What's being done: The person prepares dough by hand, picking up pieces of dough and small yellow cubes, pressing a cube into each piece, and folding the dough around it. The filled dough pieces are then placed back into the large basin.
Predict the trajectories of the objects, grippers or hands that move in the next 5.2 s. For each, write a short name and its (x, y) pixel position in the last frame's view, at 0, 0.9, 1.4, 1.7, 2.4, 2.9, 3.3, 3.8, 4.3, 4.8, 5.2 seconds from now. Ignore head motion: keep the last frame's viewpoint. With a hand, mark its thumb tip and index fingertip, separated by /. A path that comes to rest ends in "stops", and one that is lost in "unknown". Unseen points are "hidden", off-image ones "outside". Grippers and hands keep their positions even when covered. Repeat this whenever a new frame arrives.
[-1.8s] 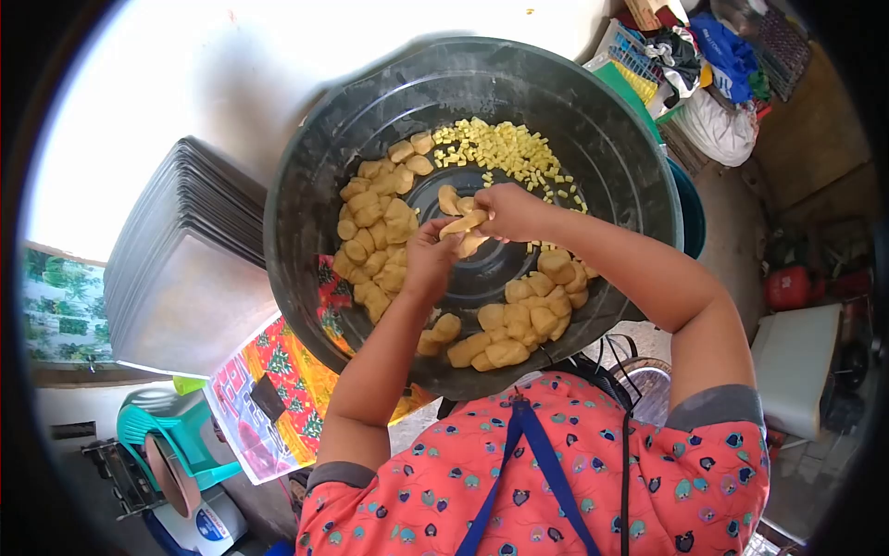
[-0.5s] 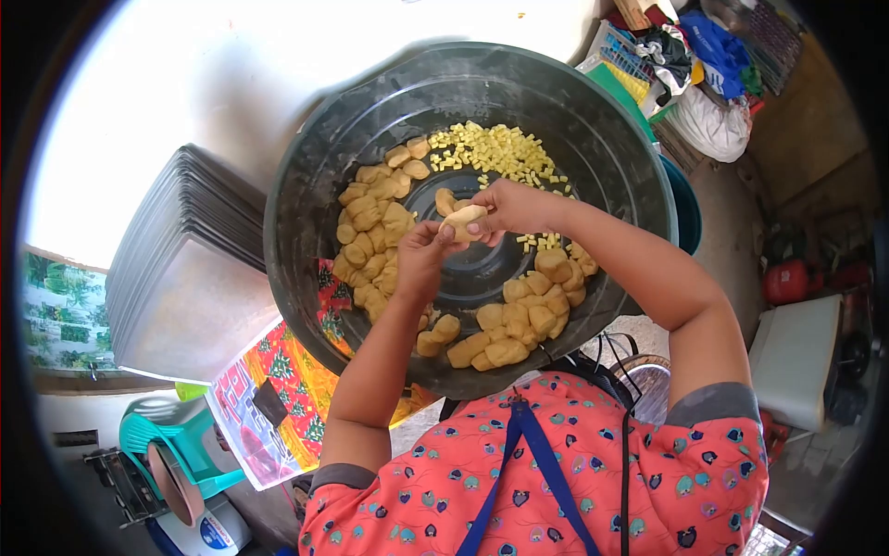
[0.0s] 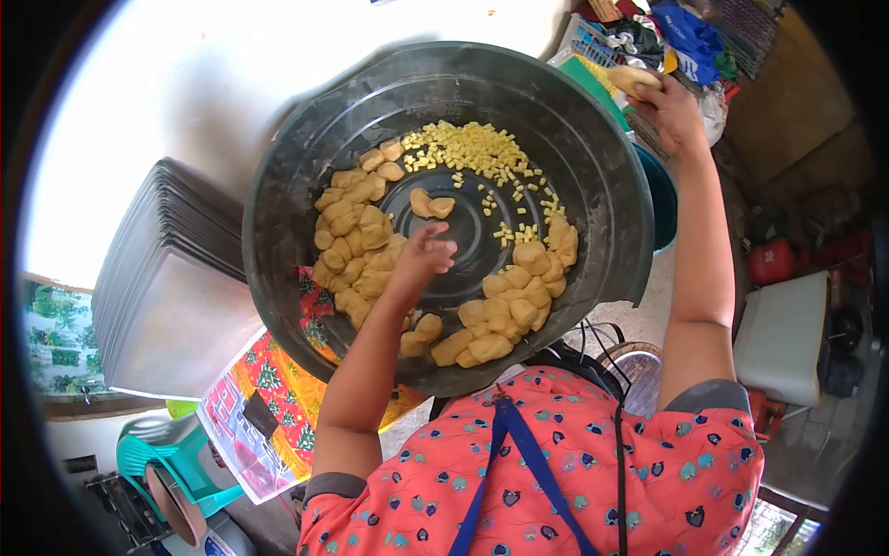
tan dough piece: (495, 285) (478, 270) (451, 224) (424, 207) (435, 210) (423, 225) (419, 220) (434, 232) (434, 229) (429, 220) (432, 214)
left hand: (452, 248)/(446, 229) (467, 273)/(468, 260) (446, 235)/(445, 226) (436, 226)/(436, 218) (426, 220)/(436, 209) (418, 224)/(423, 218) (409, 221)/(417, 218) (428, 222)/(441, 225) (433, 226)/(443, 222) (431, 227)/(429, 214) (433, 226)/(435, 216)
right hand: (636, 83)/(634, 73) (492, 185)/(480, 166) (453, 231)/(449, 214) (441, 229)/(444, 222) (448, 209)/(442, 205) (512, 152)/(505, 149) (503, 179)/(502, 178) (449, 235)/(452, 223) (446, 231)/(441, 212) (443, 214)/(432, 209) (436, 213)/(430, 205)

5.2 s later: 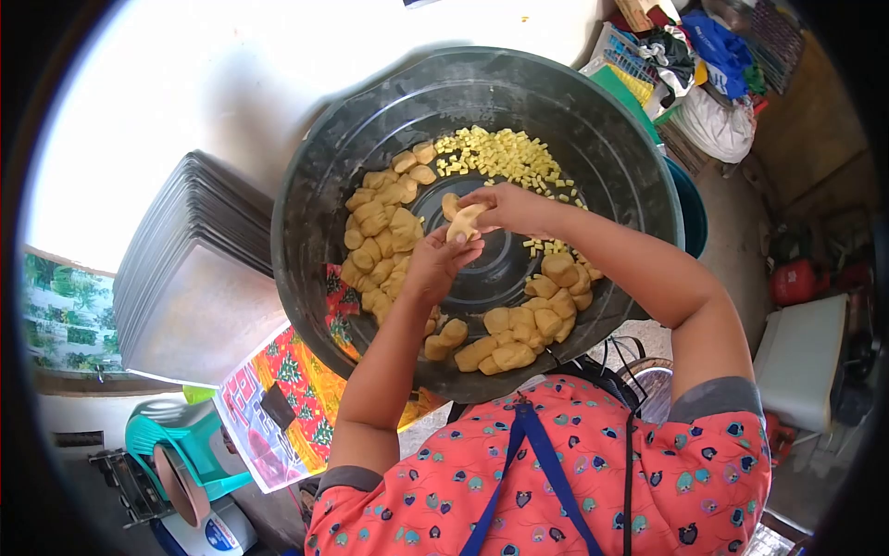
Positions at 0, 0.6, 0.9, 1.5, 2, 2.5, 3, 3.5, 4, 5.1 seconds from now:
tan dough piece: (465, 222) (603, 94) (705, 171) hidden hidden hidden hidden hidden hidden hidden
tan dough piece: (496, 320) (496, 320) (489, 304) (474, 269) (461, 238) (455, 236) (465, 232) (466, 237) (457, 229) (470, 226)
left hand: (464, 233)/(467, 223) (493, 276)/(485, 243) (508, 344)/(528, 299) (488, 330)/(494, 312) (458, 233)/(458, 223) (458, 234)/(461, 231) (461, 236)/(467, 226) (465, 241)/(465, 216) (467, 239)/(463, 226) (474, 242)/(479, 234)
right hand: (468, 220)/(462, 212) (615, 102)/(614, 92) (714, 162)/(714, 149) (543, 171)/(529, 166) (524, 188)/(524, 184) (466, 246)/(469, 238) (473, 237)/(478, 213) (461, 227)/(467, 222) (468, 229)/(465, 219) (473, 234)/(474, 222)

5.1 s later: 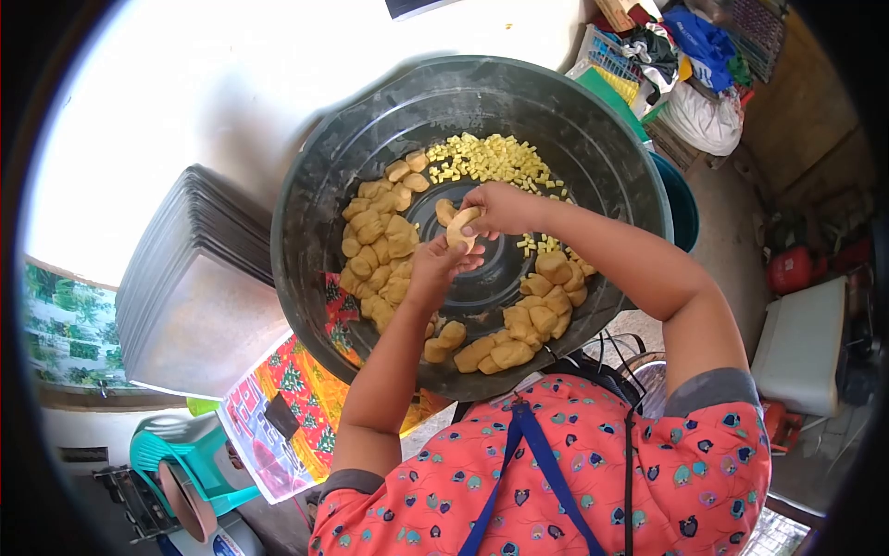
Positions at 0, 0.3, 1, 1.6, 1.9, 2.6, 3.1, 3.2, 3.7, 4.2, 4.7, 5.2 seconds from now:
tan dough piece: (515, 317) (515, 317) hidden hidden hidden (500, 294) (478, 259) (469, 254) (476, 246) stops
tan dough piece: hidden hidden hidden hidden hidden (497, 314) (497, 284) (492, 278) (488, 267) stops
left hand: (467, 243)/(472, 235) (465, 239)/(469, 222) (513, 336)/(526, 299) (516, 331)/(507, 319) (516, 322)/(504, 308) (505, 303)/(494, 288) (493, 268)/(481, 246) (487, 263)/(476, 245) (475, 246)/(476, 232) (467, 242)/(473, 237) (469, 247)/(478, 235) (464, 243)/(467, 231)
right hand: (465, 234)/(466, 223) (472, 231)/(469, 221) (655, 130)/(653, 112) (538, 184)/(540, 176) (530, 193)/(536, 185) (502, 189)/(501, 182) (492, 202)/(491, 198) (493, 194)/(492, 190) (489, 203)/(484, 198) (471, 255)/(467, 252) (479, 248)/(477, 225) (467, 228)/(471, 233)

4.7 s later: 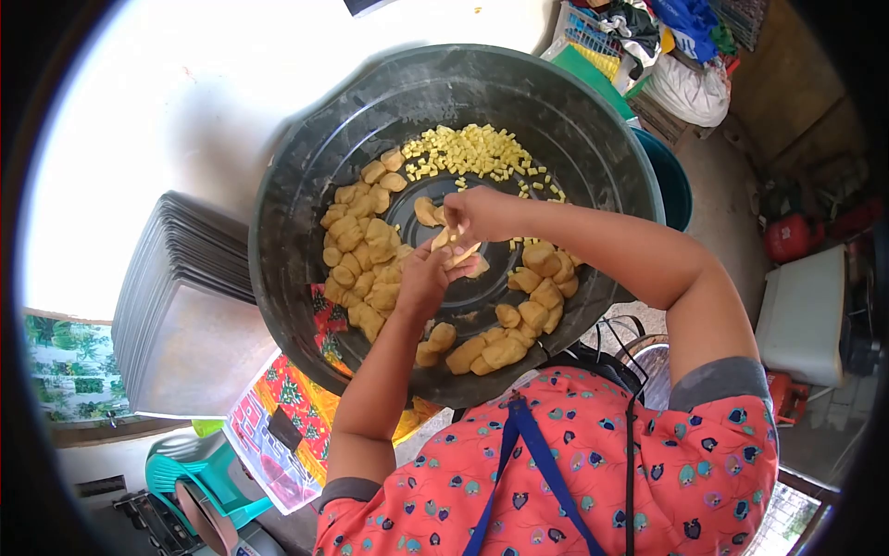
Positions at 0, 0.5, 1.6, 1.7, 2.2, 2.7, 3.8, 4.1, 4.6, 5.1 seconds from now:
tan dough piece: (454, 246) (448, 246) (443, 224) (442, 229) (557, 73) hidden hidden hidden hidden hidden
tan dough piece: (507, 316) (507, 316) (507, 316) (507, 316) (507, 316) (505, 320) (436, 241) (427, 245) (434, 243) (441, 248)
left hand: (448, 249)/(458, 234) (443, 244)/(445, 231) (443, 237)/(453, 237) (443, 243)/(452, 242) (496, 291)/(491, 263) (500, 334)/(498, 312) (444, 242)/(450, 242) (435, 242)/(440, 241) (443, 242)/(448, 241) (434, 245)/(443, 234)
right hand: (458, 249)/(454, 225) (442, 231)/(449, 233) (448, 227)/(443, 208) (447, 236)/(441, 214) (571, 75)/(568, 52) (609, 83)/(604, 64) (488, 178)/(496, 169) (495, 171)/(498, 160) (442, 232)/(440, 225) (452, 245)/(446, 234)

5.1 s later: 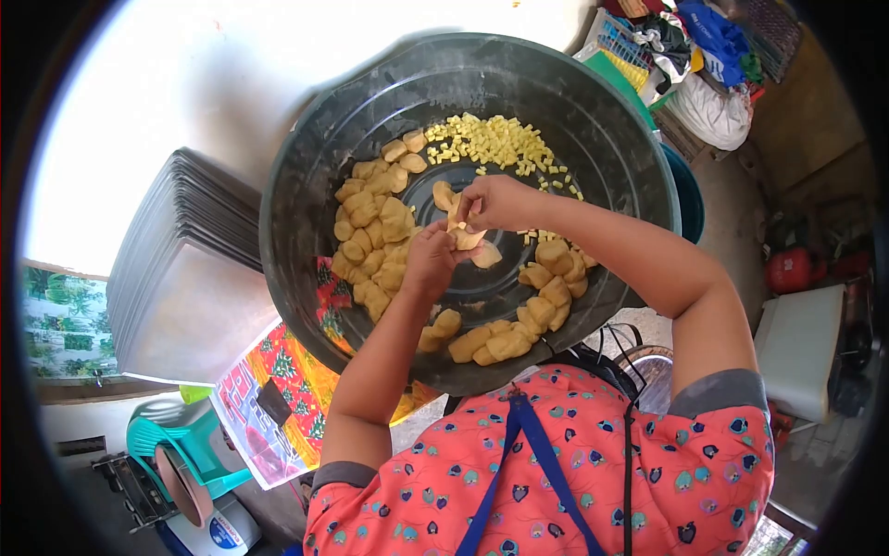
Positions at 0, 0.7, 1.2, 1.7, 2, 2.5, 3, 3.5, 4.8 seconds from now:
tan dough piece: (485, 254) (485, 254) (485, 254) (485, 254) (485, 254) (485, 254) (488, 256) (454, 222) (442, 230)
tan dough piece: (464, 232) (459, 226) (454, 214) (464, 223) (461, 223) (518, 143) hidden hidden hidden
left hand: (453, 229)/(463, 220) (456, 225)/(451, 212) (444, 217)/(445, 204) (442, 220)/(449, 219) (443, 214)/(460, 205) (445, 218)/(469, 219) (482, 278)/(493, 245) (453, 221)/(453, 215) (441, 227)/(443, 216)
right hand: (472, 231)/(467, 220) (467, 244)/(445, 211) (462, 220)/(460, 208) (462, 230)/(457, 215) (468, 223)/(455, 211) (523, 130)/(516, 125) (619, 79)/(621, 73) (463, 204)/(472, 202) (507, 224)/(507, 212)

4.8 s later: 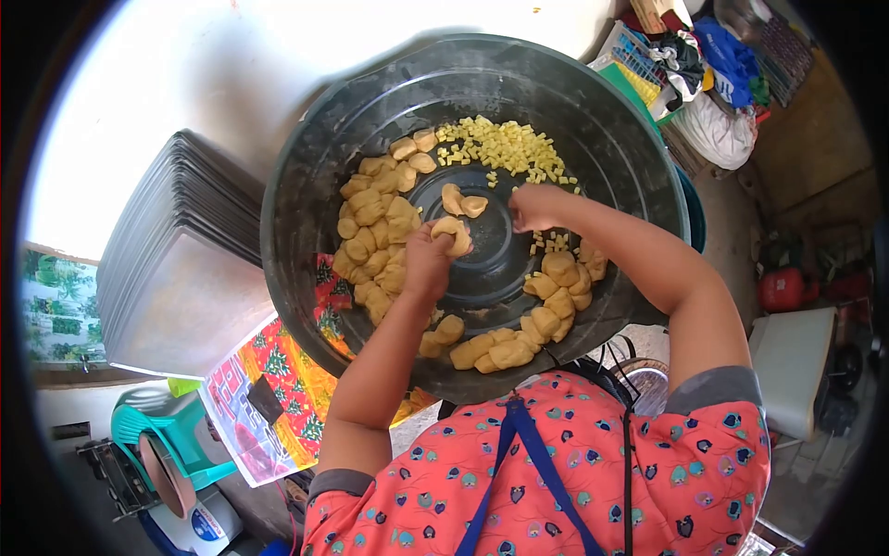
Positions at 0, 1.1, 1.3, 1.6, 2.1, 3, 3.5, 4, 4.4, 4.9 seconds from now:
tan dough piece: (453, 235) (484, 238) (472, 236) (474, 226) (482, 226) (703, 191) hidden hidden hidden hidden
left hand: (452, 232)/(454, 221) (482, 240)/(489, 233) (467, 233)/(466, 216) (472, 231)/(471, 210) (454, 219)/(474, 213) (513, 329)/(541, 302) (515, 306)/(527, 280) (510, 301)/(520, 277) stops
right hand: (517, 233)/(517, 220) (492, 263)/(482, 229) (482, 258)/(463, 212) (488, 228)/(481, 214) (484, 219)/(479, 216) (695, 149)/(696, 137) (582, 212)/(584, 201) (596, 224)/(586, 210) stops

